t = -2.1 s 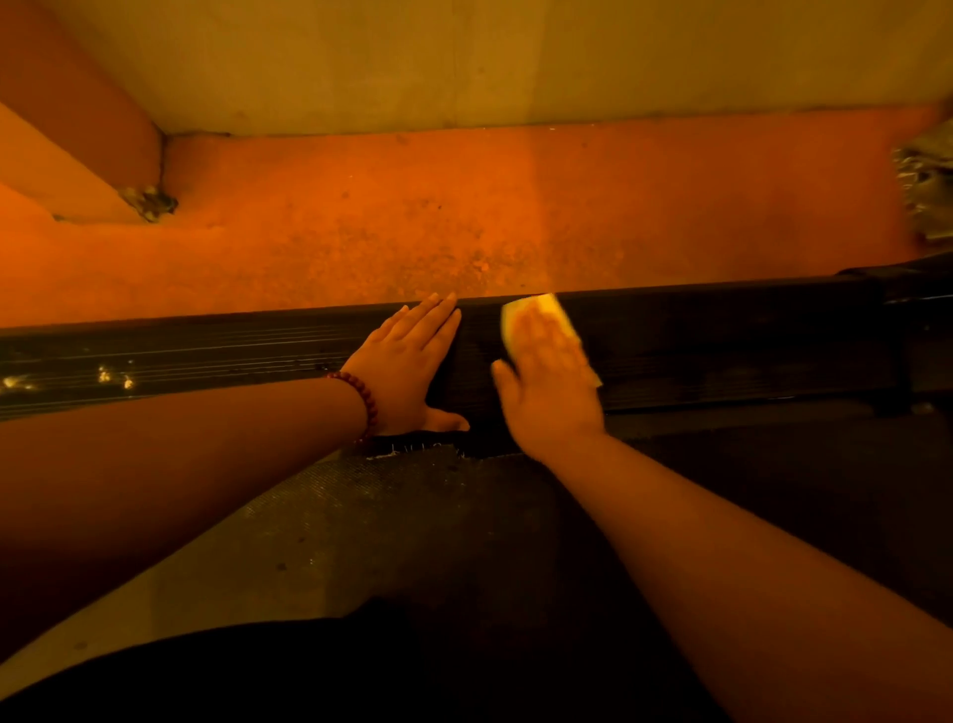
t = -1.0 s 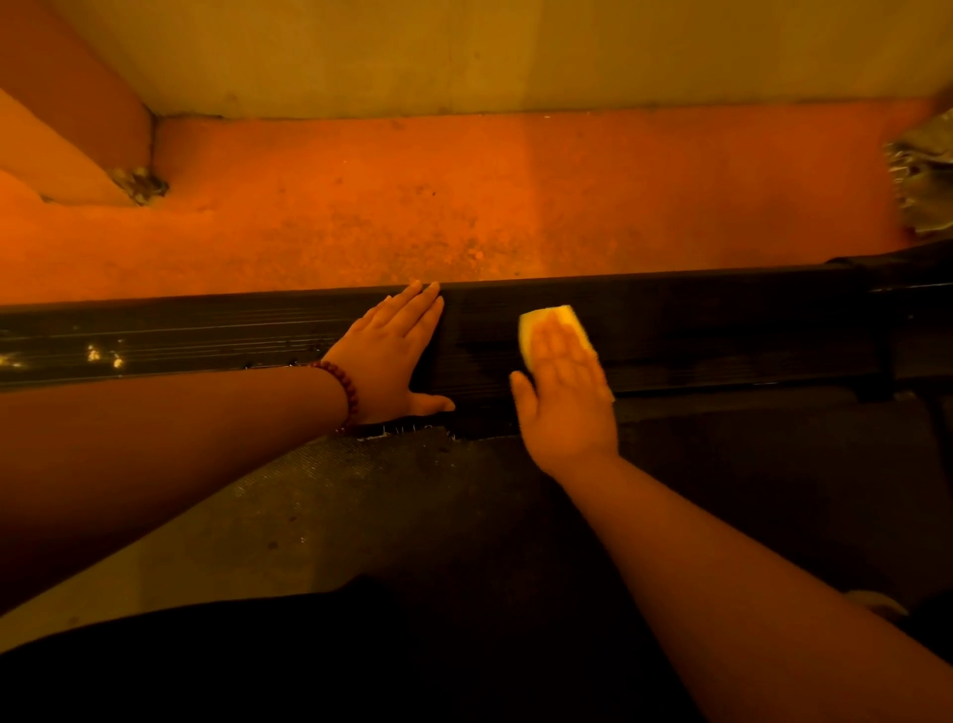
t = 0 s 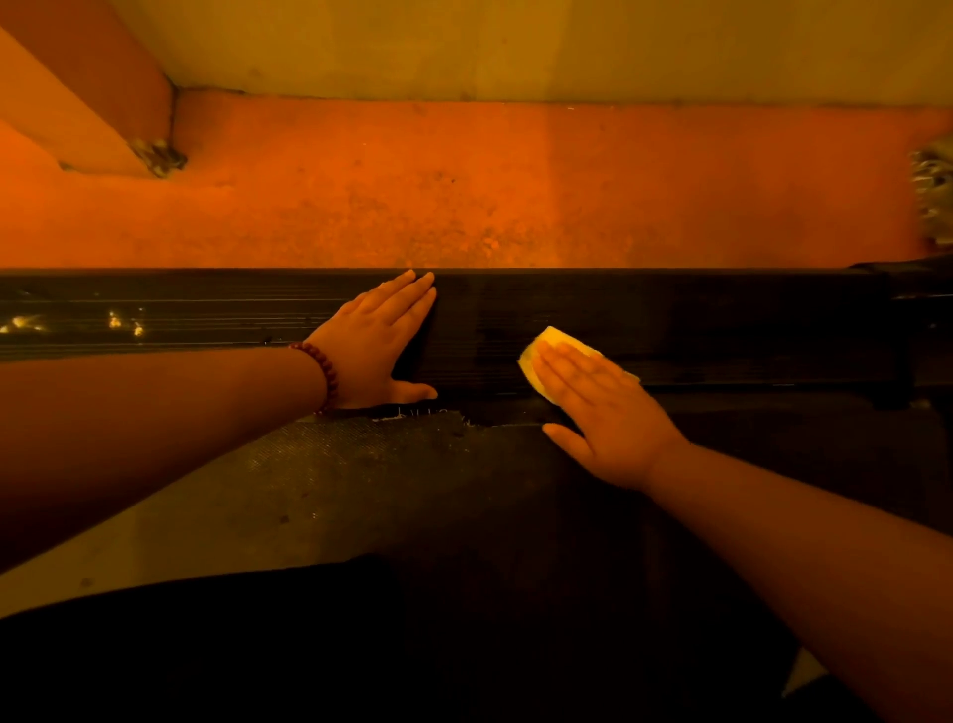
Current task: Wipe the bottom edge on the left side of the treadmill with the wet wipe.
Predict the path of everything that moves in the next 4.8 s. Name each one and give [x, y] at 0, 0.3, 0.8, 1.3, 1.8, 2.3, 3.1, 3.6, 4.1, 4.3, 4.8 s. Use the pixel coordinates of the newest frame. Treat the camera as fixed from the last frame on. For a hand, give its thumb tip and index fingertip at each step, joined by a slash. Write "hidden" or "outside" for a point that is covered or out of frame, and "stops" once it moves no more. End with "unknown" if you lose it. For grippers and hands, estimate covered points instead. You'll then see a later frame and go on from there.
folded wet wipe: [567, 368] [548, 376] [540, 375] [539, 378] [543, 356] [532, 324] [496, 296] [475, 331] [466, 354] [423, 327] [413, 345]
left hand: [438, 389]/[433, 280] [425, 387]/[417, 279] [427, 387]/[416, 280] [421, 384]/[408, 271] [424, 385]/[410, 270] [425, 384]/[411, 269] [425, 383]/[411, 269] [395, 387]/[378, 274] [380, 387]/[365, 280] stops
right hand: [541, 419]/[533, 358] [537, 427]/[514, 371] [531, 429]/[505, 368] [530, 436]/[502, 370] [527, 410]/[509, 350] [519, 380]/[499, 317] [477, 354]/[463, 287] [439, 378]/[442, 311] [422, 399]/[435, 332] [383, 371]/[393, 304] [391, 398]/[375, 332]

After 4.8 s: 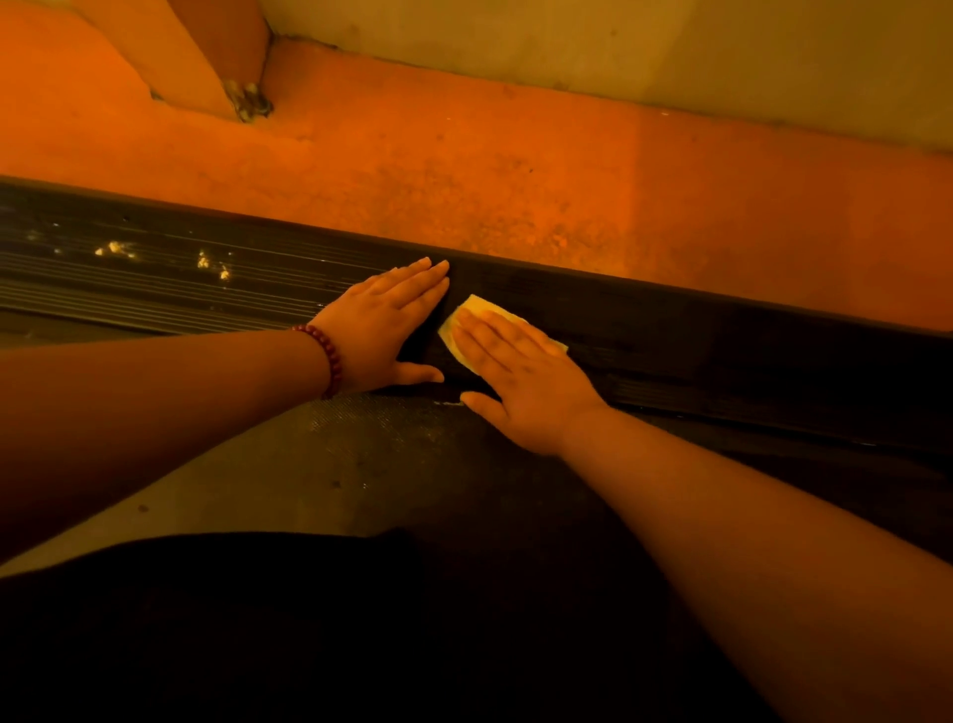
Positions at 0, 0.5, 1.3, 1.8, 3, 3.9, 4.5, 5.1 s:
folded wet wipe: [493, 337] [504, 354] [530, 351] [529, 313] [484, 322] [472, 330] [520, 345] [480, 322]
left hand: [447, 371]/[449, 266] [440, 369]/[444, 271] [444, 371]/[452, 264] [443, 372]/[448, 252] [397, 368]/[397, 252] [393, 365]/[393, 255] [387, 363]/[381, 251] [389, 362]/[383, 249]
right hand: [463, 386]/[457, 317] [481, 410]/[466, 342] [503, 403]/[493, 334] [488, 356]/[496, 289] [452, 376]/[453, 309] [413, 351]/[446, 288] [468, 351]/[505, 299] [423, 325]/[468, 275]

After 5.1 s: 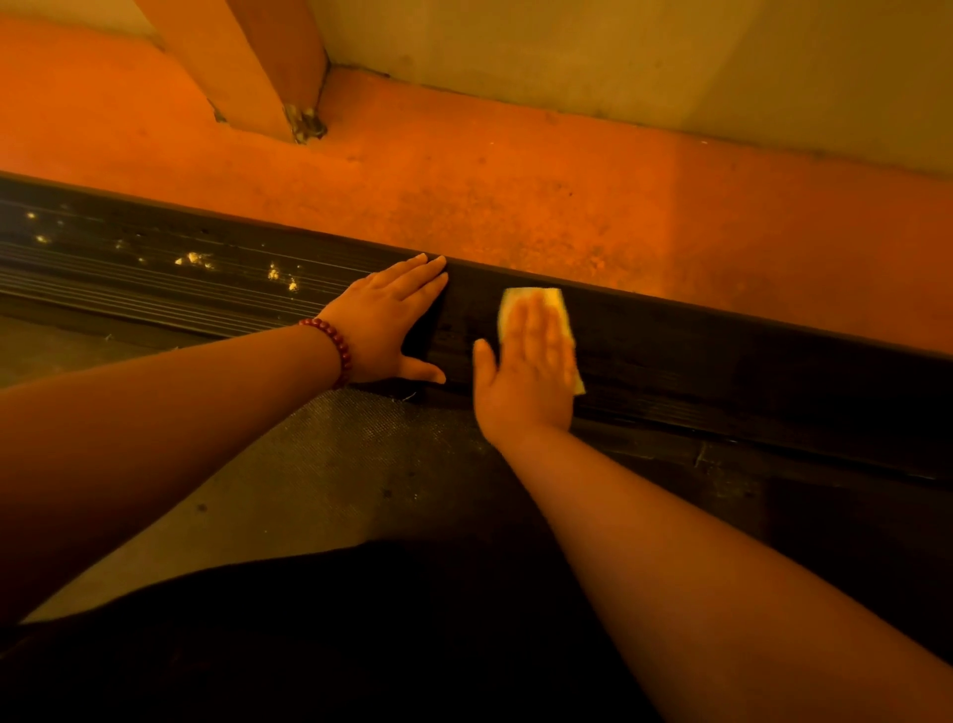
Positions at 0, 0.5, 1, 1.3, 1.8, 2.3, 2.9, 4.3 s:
folded wet wipe: [538, 338] [506, 302] [520, 298] [527, 298] [510, 321] [502, 361] [494, 359] [524, 324]
left hand: [448, 374]/[445, 266] [448, 375]/[443, 262] [423, 371]/[420, 255] [424, 372]/[421, 254] [425, 373]/[421, 257] [422, 375]/[422, 257] [408, 373]/[419, 258] [407, 371]/[412, 252]
right hand: [483, 340]/[527, 294] [454, 316]/[485, 263] [473, 312]/[507, 261] [472, 305]/[513, 259] [458, 352]/[485, 296] [473, 406]/[469, 338] [472, 410]/[450, 345] [470, 328]/[513, 288]

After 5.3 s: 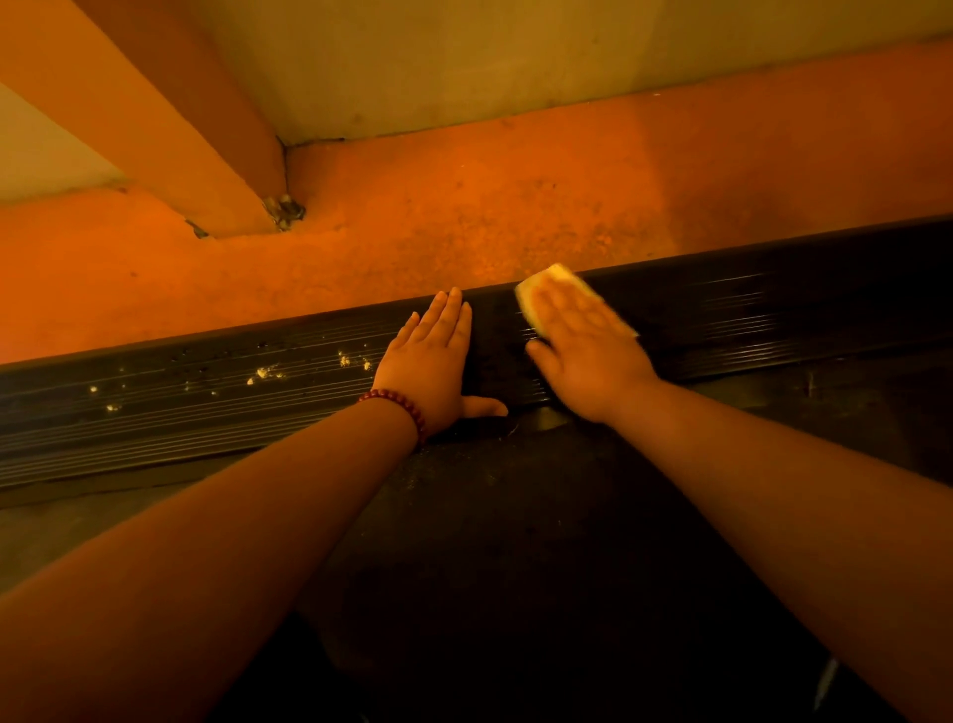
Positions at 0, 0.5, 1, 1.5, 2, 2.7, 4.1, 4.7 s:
folded wet wipe: [567, 307] [610, 312] [576, 339] [553, 375] [567, 389] [547, 386] [506, 340] [506, 319]
left hand: [507, 403]/[465, 294] [507, 403]/[465, 293] [504, 403]/[465, 295] [489, 404]/[453, 300] [480, 407]/[447, 304] [467, 409]/[436, 310] [462, 410]/[431, 300] [463, 409]/[431, 299]
right hand: [531, 336]/[539, 274] [556, 322]/[584, 272] [526, 361]/[549, 302] [514, 418]/[517, 350] [545, 440]/[530, 373] [531, 441]/[500, 376] [484, 393]/[464, 325] [477, 369]/[465, 301]

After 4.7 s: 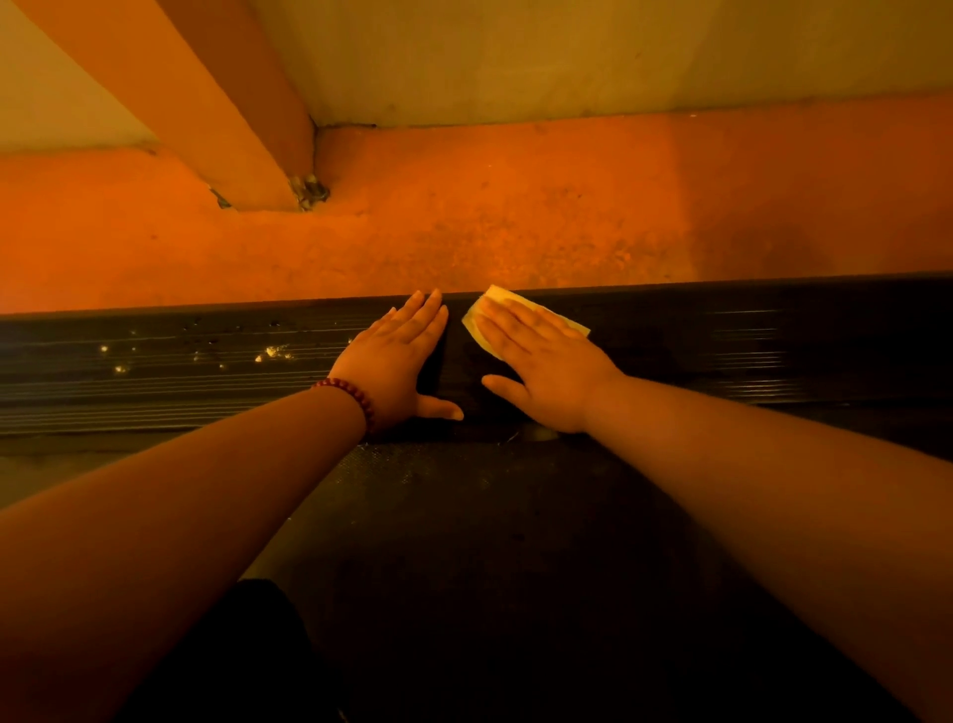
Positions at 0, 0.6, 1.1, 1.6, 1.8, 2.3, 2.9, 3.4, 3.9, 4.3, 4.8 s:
folded wet wipe: [518, 326] [530, 352] [499, 323] [503, 317] [460, 324] [519, 322] [468, 353] [460, 376] [481, 384] [444, 406] [442, 403]
left hand: [465, 410]/[446, 298] [440, 398]/[428, 277] [403, 416]/[394, 290] [399, 415]/[388, 290] [400, 417]/[388, 289] [400, 416]/[389, 291] [402, 422]/[392, 292] [402, 422]/[395, 299] [399, 420]/[394, 302] [383, 420]/[376, 307] [358, 417]/[348, 306]
right hand: [483, 373]/[479, 304] [478, 396]/[500, 327] [453, 345]/[476, 292] [451, 336]/[482, 282] [420, 355]/[439, 297] [469, 335]/[495, 283] [416, 388]/[444, 324] [409, 413]/[433, 348] [437, 414]/[459, 351] [404, 462]/[413, 386] [417, 458]/[406, 389]

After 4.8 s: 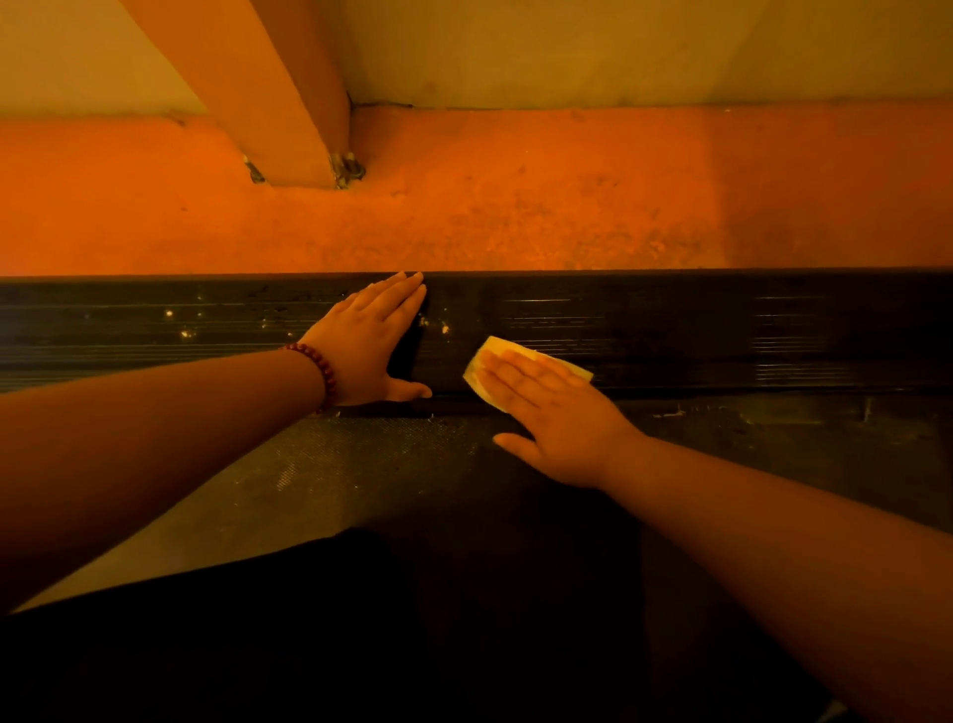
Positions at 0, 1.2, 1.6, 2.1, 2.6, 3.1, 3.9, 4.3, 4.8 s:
folded wet wipe: [520, 376] [530, 336] [508, 309] [480, 290] [470, 287] [451, 293] [409, 330] [414, 348] [401, 333]
left hand: [435, 387]/[425, 277] [431, 385]/[414, 273] [428, 385]/[412, 272] [425, 384]/[409, 272] [421, 381]/[405, 272] [424, 367]/[326, 305] [376, 380]/[278, 327] stops
right hand: [493, 428]/[484, 360] [503, 391]/[497, 330] [488, 367]/[473, 303] [461, 348]/[445, 280] [460, 353]/[432, 284] [460, 348]/[423, 299] [426, 390]/[375, 343] [429, 411]/[378, 361] [412, 391]/[367, 345]

